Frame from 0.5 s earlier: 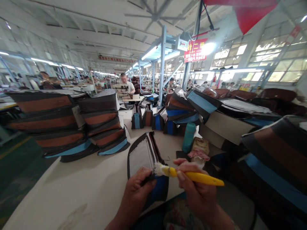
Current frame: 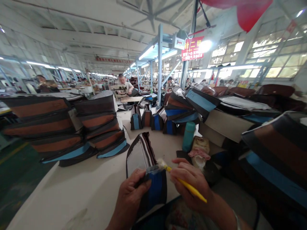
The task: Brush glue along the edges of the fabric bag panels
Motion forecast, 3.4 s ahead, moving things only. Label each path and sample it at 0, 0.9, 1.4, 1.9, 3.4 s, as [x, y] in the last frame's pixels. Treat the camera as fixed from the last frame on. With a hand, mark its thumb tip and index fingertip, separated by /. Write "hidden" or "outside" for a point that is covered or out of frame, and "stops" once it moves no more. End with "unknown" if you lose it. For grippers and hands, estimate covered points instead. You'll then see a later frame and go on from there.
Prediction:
yellow-handled glue brush: [181, 181] [182, 195] [196, 189] [190, 175] [215, 160]
left hand: [151, 179]/[152, 181] [152, 181]/[154, 180] [156, 181]/[156, 180] [168, 189]/[172, 186] unknown
right hand: [177, 181]/[171, 179] [175, 189]/[172, 194] [185, 184]/[180, 185] [183, 175]/[182, 179] [213, 158]/[212, 161]

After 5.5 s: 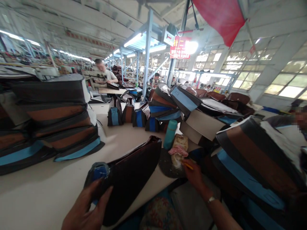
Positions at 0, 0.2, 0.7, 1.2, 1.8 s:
yellow-handled glue brush: [185, 164] [186, 172] [184, 169] [163, 155] [159, 152]
black and blue bag panel: [126, 179] [129, 177] [132, 172] [131, 176] [130, 177]
left hand: [108, 190]/[101, 182] [112, 184]/[108, 173] [117, 170]/[116, 159] [124, 168]/[124, 156] [122, 169]/[121, 157]
right hand: [183, 164]/[182, 161] [184, 172]/[181, 167] [180, 170]/[179, 166] [156, 151]/[155, 152] [151, 151]/[151, 151]

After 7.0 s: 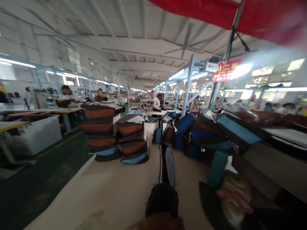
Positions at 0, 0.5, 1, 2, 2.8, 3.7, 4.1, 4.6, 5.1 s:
yellow-handled glue brush: hidden hidden [204, 184] [219, 221] [228, 218] [253, 206] [215, 214] [196, 195] [187, 179]
black and blue bag panel with patterned lining: [162, 162] [167, 183] [172, 187] [175, 187] [175, 188] [174, 191] [162, 189] [166, 192] [169, 197]

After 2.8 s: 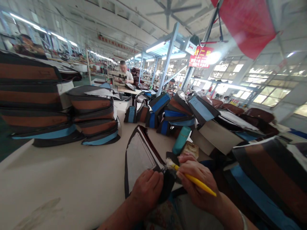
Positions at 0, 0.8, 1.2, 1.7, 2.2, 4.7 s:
yellow-handled glue brush: [190, 178] [209, 165] [181, 177] [168, 166] [161, 154] hidden
black and blue bag panel with patterned lining: [146, 163] [145, 166] [132, 167] [137, 169] [140, 173] [144, 164]
left hand: [162, 183]/[165, 178] [138, 174]/[144, 171] [125, 202]/[117, 187] [136, 182]/[138, 169] [139, 184]/[141, 172] [146, 175]/[147, 176]
right hand: [179, 176]/[176, 176] [201, 165]/[200, 160] [178, 175]/[175, 176] [166, 156]/[165, 162] [161, 146]/[160, 152] unknown

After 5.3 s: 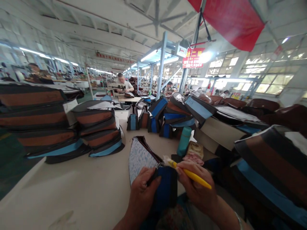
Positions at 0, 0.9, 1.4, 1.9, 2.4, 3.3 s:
yellow-handled glue brush: [187, 172] [198, 186] [191, 181] [188, 182] [184, 180] [182, 175]
black and blue bag panel with patterned lining: [151, 171] [153, 170] [152, 171] [151, 170] [151, 172] [135, 181]
left hand: [160, 177]/[161, 180] [162, 175]/[162, 175] [162, 177]/[163, 180] [163, 185]/[166, 183] [168, 190]/[170, 187] [120, 212]/[113, 208]
right hand: [180, 170]/[176, 169] [189, 178]/[185, 175] [180, 174]/[177, 173] [183, 177]/[179, 178] [176, 178]/[174, 183] [176, 171]/[174, 171]

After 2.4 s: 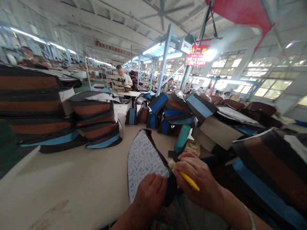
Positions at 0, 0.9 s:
black and blue bag panel with patterned lining: [149, 166] [132, 174]
left hand: [166, 184]/[167, 181] [116, 204]/[109, 200]
right hand: [175, 173]/[173, 178] [176, 166]/[174, 166]

